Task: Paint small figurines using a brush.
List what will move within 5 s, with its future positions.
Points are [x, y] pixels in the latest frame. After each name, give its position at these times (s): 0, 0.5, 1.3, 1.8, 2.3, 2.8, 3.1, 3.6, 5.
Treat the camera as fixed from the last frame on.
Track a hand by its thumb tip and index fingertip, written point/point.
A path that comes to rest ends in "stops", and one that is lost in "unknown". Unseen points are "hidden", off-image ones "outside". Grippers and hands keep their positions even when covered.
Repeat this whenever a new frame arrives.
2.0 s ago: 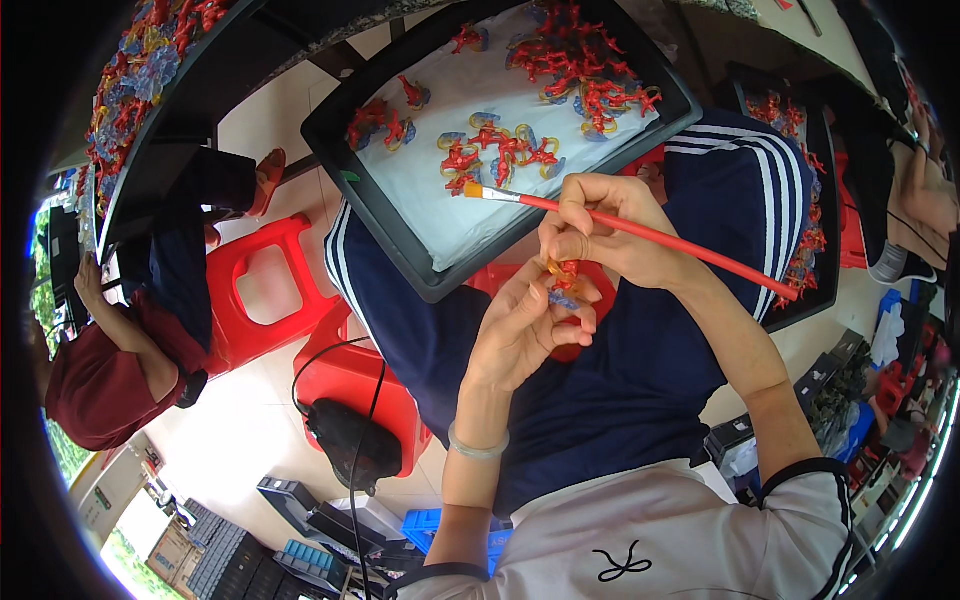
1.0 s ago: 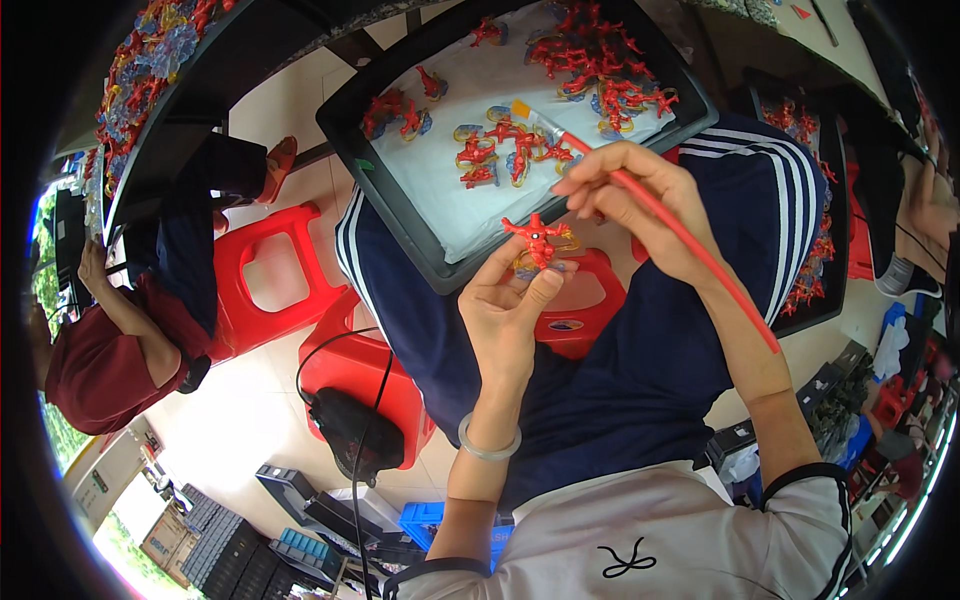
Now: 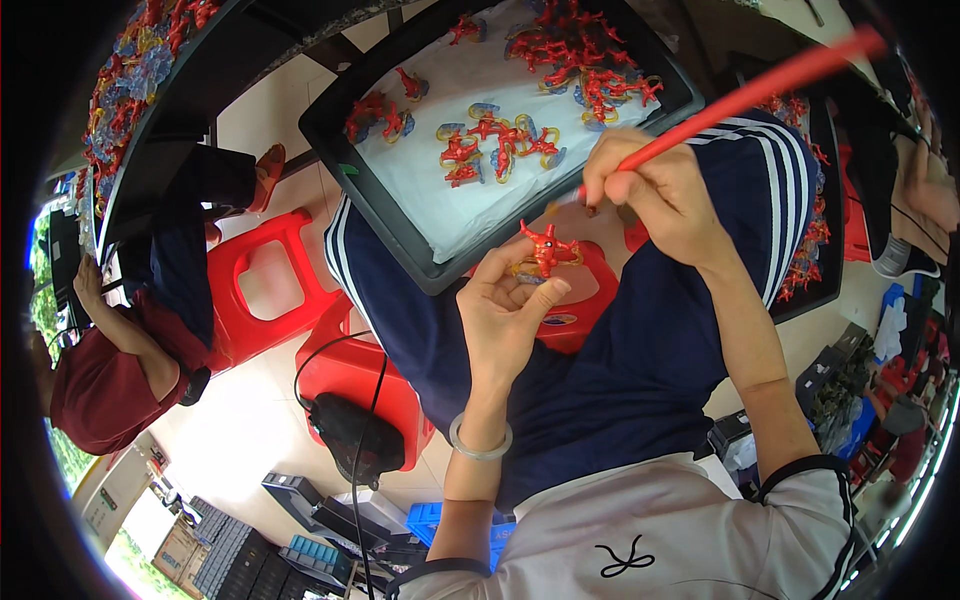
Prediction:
red-handled paintbrush: [693, 126] [700, 199] [651, 223] [652, 223] [685, 230] [837, 301] [648, 269] [499, 212] [558, 214]
red figurine with yellow and blue base: [546, 253] [536, 248] [548, 260] [546, 267] [567, 250] hidden hidden hidden hidden
red figurine with yellow and blue base: [462, 175] [462, 175] [462, 175] [462, 175] [462, 175] [463, 172] [441, 165] [434, 178] [484, 231]
left hand: [565, 284]/[539, 243] [561, 269]/[524, 235] [560, 276]/[515, 243] [558, 280]/[518, 251] [572, 275]/[529, 234] [461, 179]/[448, 144] [453, 184]/[437, 156] [426, 184]/[417, 177] [463, 235]/[449, 213]
right hand: [603, 192]/[599, 206] [598, 255]/[590, 251] [542, 226]/[581, 213] [544, 243]/[587, 216] [589, 213]/[645, 206] [852, 229]/[855, 258] [614, 197]/[619, 184] [474, 181]/[483, 166] [487, 213]/[539, 176]

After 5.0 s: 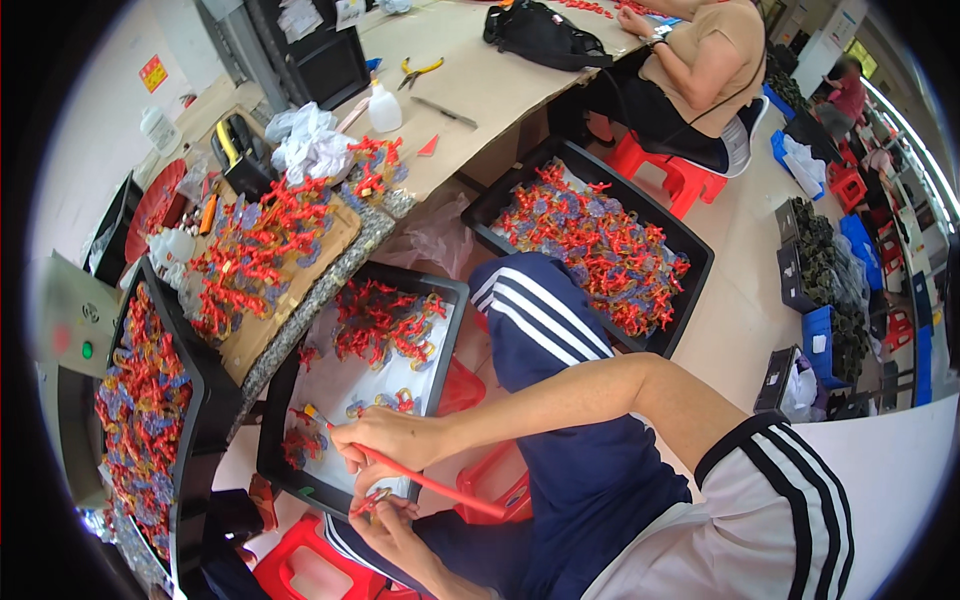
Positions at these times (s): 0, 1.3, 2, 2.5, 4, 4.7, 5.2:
red-handled paintbrush: [402, 469] [405, 423] [387, 421] [374, 438] [361, 420] [357, 402] [356, 406]
left hand: [375, 506]/[363, 496] [423, 502]/[385, 482] [388, 514]/[384, 469] [409, 502]/[368, 486] [409, 494]/[360, 490] [416, 490]/[367, 485] [418, 492]/[371, 486]
right hand: [367, 494]/[373, 461] [376, 491]/[385, 452] [358, 474]/[374, 442] [357, 480]/[372, 450] [368, 498]/[373, 483] [355, 476]/[370, 471] [354, 471]/[371, 473]

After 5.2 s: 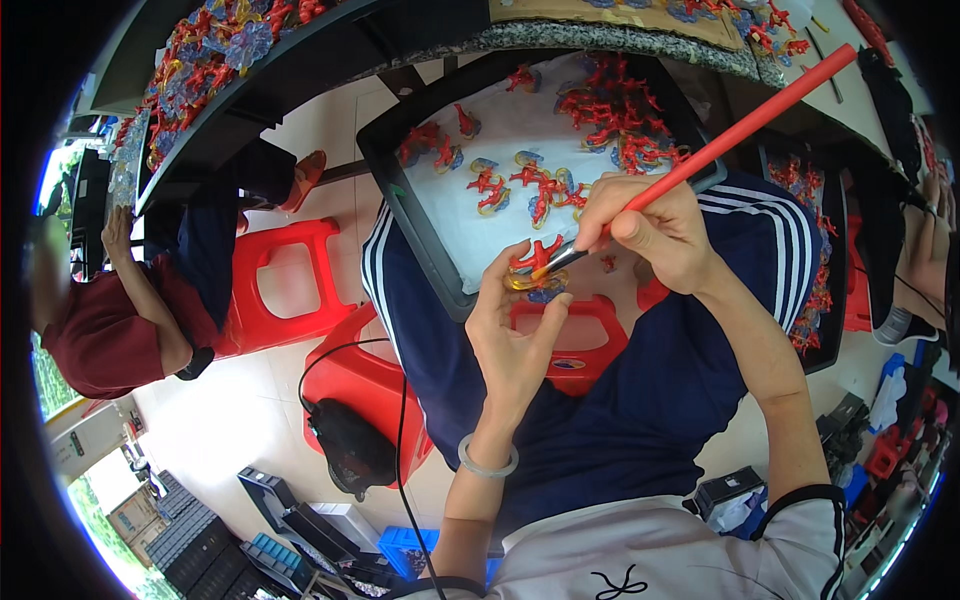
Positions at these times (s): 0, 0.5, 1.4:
red-handled paintbrush: [687, 169] [681, 159] [657, 168]

